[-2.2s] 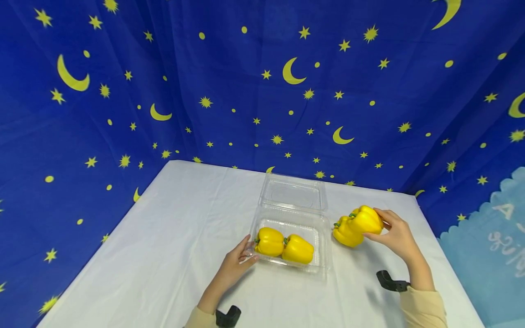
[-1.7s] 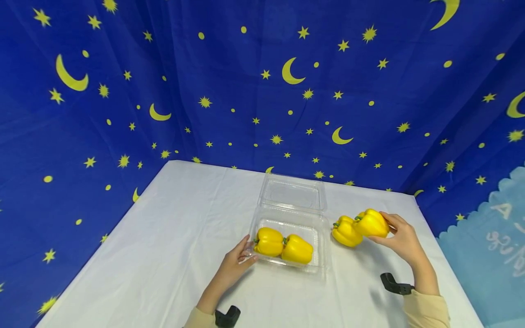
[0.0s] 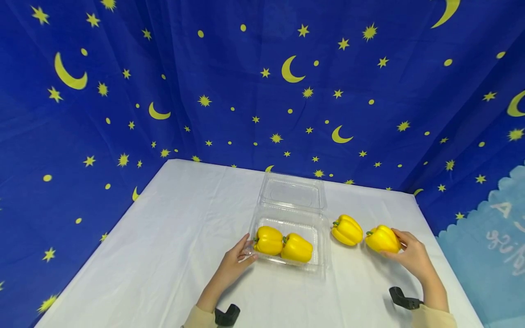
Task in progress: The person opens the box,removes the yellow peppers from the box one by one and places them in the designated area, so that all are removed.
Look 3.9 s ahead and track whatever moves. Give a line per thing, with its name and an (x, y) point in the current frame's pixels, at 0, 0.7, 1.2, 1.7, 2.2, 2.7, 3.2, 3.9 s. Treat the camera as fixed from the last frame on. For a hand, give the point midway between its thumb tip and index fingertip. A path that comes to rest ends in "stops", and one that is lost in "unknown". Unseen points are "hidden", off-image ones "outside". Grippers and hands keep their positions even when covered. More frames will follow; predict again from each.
right hand: (384, 242) (383, 246) (383, 248) (383, 247) (384, 244) (377, 237) (354, 233) (344, 233)

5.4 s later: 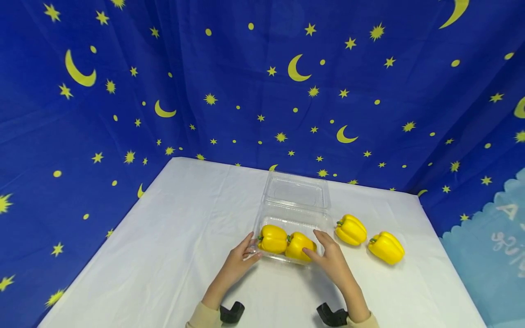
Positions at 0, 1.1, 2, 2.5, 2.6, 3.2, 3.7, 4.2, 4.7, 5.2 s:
yellow bell pepper: (301, 247) (301, 245) (303, 243) (306, 239) (306, 239) (311, 236) (322, 234) (330, 233) (338, 234) (345, 235)
right hand: (307, 240) (300, 243) (302, 241) (305, 237) (305, 236) (310, 234) (322, 233) (330, 231) (339, 233) (346, 234)

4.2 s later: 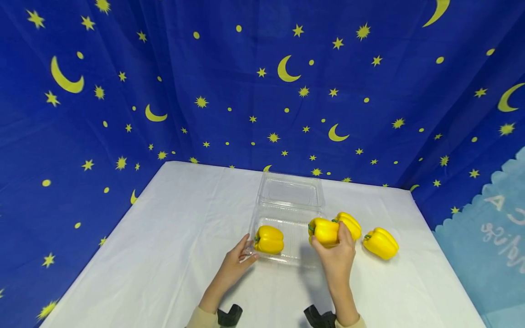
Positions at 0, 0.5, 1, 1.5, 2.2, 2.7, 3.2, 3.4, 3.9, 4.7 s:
yellow bell pepper: (325, 231) (332, 231) (339, 232) (345, 234) (350, 238) (353, 241) (351, 244) (350, 244) (347, 247) (345, 249)
right hand: (325, 229) (333, 231) (340, 231) (347, 234) (350, 236) (353, 239) (352, 241) (350, 242) (348, 245) (346, 247)

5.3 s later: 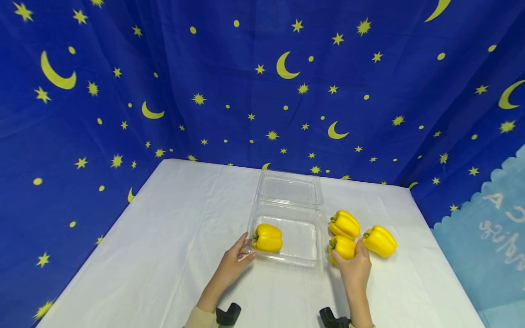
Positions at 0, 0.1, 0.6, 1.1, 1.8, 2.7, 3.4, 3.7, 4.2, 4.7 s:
right hand: (344, 246) (345, 246) (346, 245) (335, 239) (317, 238) unknown

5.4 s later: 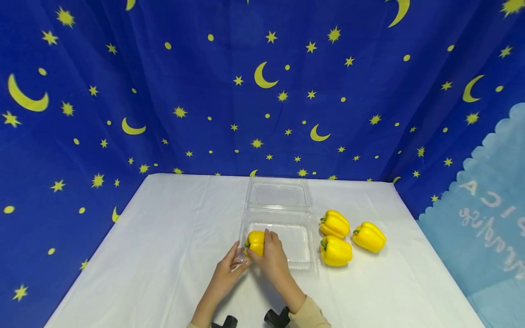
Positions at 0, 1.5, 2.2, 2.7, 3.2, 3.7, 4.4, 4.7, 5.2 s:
yellow bell pepper: (259, 244) (259, 242) (260, 241) (263, 237) (266, 236) (273, 233) (291, 227) (301, 226) (316, 227)
right hand: (256, 241) (256, 241) (257, 240) (260, 237) (264, 236) (272, 233) (290, 227) (301, 226) (317, 227)

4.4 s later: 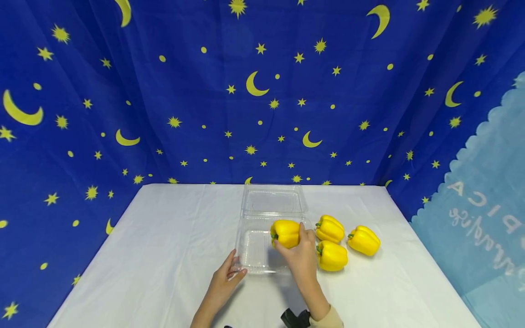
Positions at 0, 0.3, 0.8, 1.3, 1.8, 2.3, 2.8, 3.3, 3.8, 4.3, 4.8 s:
yellow bell pepper: (286, 233) (296, 232) (311, 232) (323, 231) (338, 235) (354, 238) (362, 240) (368, 246) (368, 253) (364, 259) (363, 262)
right hand: (286, 233) (297, 232) (312, 232) (324, 232) (338, 235) (355, 238) (363, 242) (371, 249) (371, 254) (368, 260) (368, 263)

